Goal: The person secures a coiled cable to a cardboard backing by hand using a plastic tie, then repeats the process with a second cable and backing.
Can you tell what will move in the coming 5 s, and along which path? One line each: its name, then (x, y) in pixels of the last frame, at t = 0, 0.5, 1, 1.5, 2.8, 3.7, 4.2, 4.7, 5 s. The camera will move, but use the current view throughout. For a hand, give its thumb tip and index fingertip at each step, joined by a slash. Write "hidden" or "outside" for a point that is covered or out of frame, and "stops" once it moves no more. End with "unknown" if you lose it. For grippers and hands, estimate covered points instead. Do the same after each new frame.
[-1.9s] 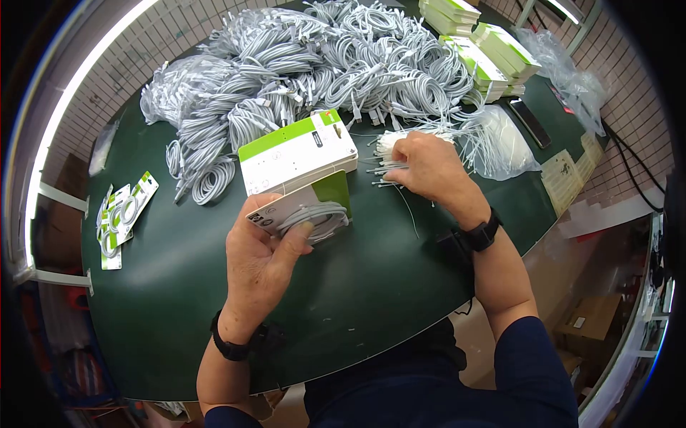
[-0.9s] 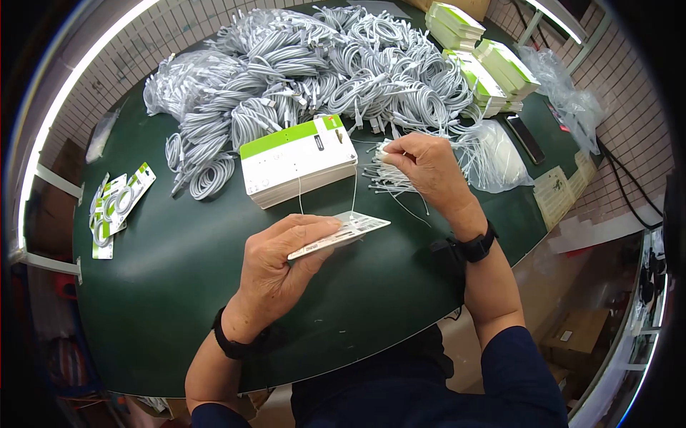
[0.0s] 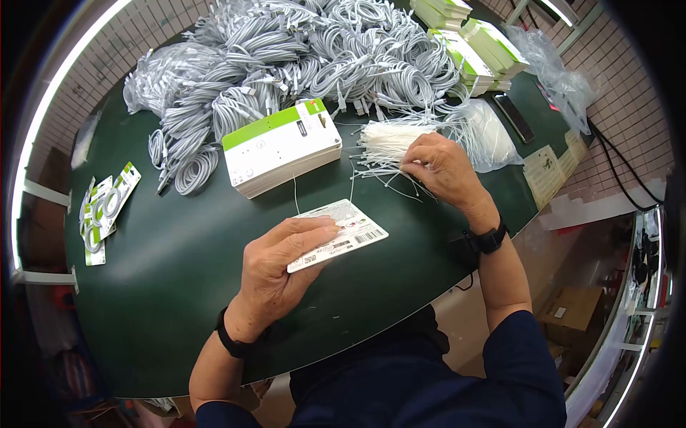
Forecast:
green and white backing card with coiled cable: (339, 235) (339, 241) (314, 234) (303, 240) (290, 236) (285, 229) (322, 218) (304, 200) (312, 202)
white plastic zip tie: (413, 180) (397, 163) (340, 166) (344, 191) (348, 205) (320, 235) (327, 173) (316, 184) (310, 190)
left hand: (325, 256)/(334, 230) (342, 272)/(342, 248) (322, 263)/(307, 246) (316, 260)/(300, 251) (315, 258)/(294, 252) (313, 255)/(303, 245) (307, 218)/(306, 210) (270, 160)/(283, 149) (289, 168)/(295, 151)
right hand: (405, 169)/(407, 165) (386, 149)/(386, 140) (345, 166)/(334, 163) (343, 186)/(337, 184) (339, 217)/(326, 220) (322, 251)/(310, 243) (325, 169)/(320, 196) (331, 199)/(311, 195) (329, 200)/(311, 188)

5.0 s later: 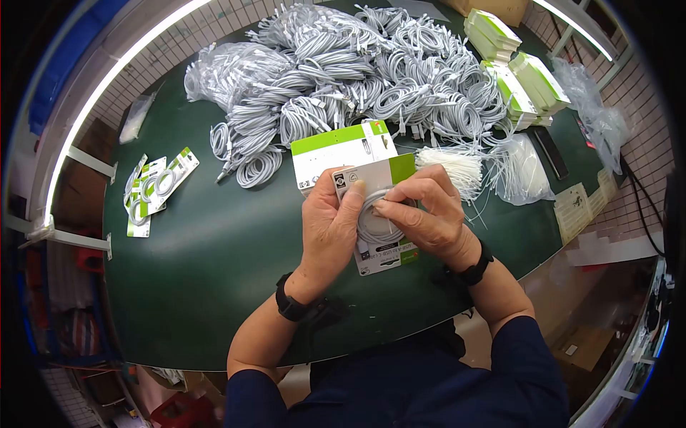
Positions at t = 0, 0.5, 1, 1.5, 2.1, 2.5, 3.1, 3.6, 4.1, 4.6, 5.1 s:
white plastic zip tie: (376, 205) (380, 205) (380, 214) (380, 222) (387, 197) (388, 198) (390, 204) stops
left hand: (362, 184)/(366, 170) (364, 195)/(366, 172) (362, 192)/(363, 170) (368, 197)/(366, 173) (373, 199)/(373, 177) (372, 199)/(370, 177) (371, 201)/(367, 179) (372, 201)/(369, 180) (370, 199)/(367, 178) (376, 203)/(372, 182) (378, 207)/(375, 182)
right hand: (390, 216)/(379, 204) (388, 212)/(388, 207) (379, 245)/(382, 239) (379, 233)/(401, 223) (391, 196)/(391, 186) (399, 214)/(391, 210) (394, 203)/(400, 199) (392, 201)/(398, 198) (391, 203)/(395, 199) (392, 198)/(393, 193) (392, 203)/(391, 195)

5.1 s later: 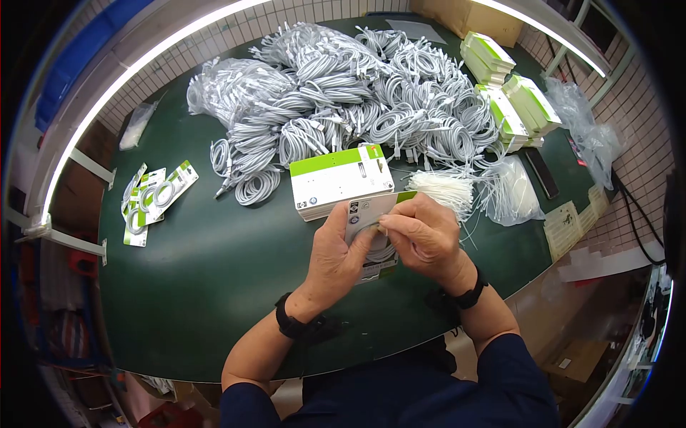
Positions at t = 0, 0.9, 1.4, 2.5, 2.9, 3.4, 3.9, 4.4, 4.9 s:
green and white backing card with coiled cable: (376, 238) (397, 255) (394, 259) (363, 230) (379, 212) (385, 214) (374, 220) stops
white plastic zip tie: (381, 226) (402, 243) (396, 243) (357, 201) (373, 189) (378, 190) (369, 195) (374, 195) (375, 198)
left hand: (373, 229)/(370, 205) (388, 251)/(389, 227) (386, 247)/(387, 224) (353, 205)/(335, 177) (393, 240)/(388, 225) (393, 238)/(388, 228) (361, 215)/(333, 181) (355, 212)/(345, 194) (350, 220)/(334, 204)
right hand: (386, 225)/(385, 218) (400, 224)/(394, 225) (390, 206)/(396, 209) (376, 219)/(367, 203) (392, 205)/(382, 200) (390, 211)/(391, 208) (381, 216)/(386, 209) (384, 214)/(391, 205) (388, 212)/(388, 204)

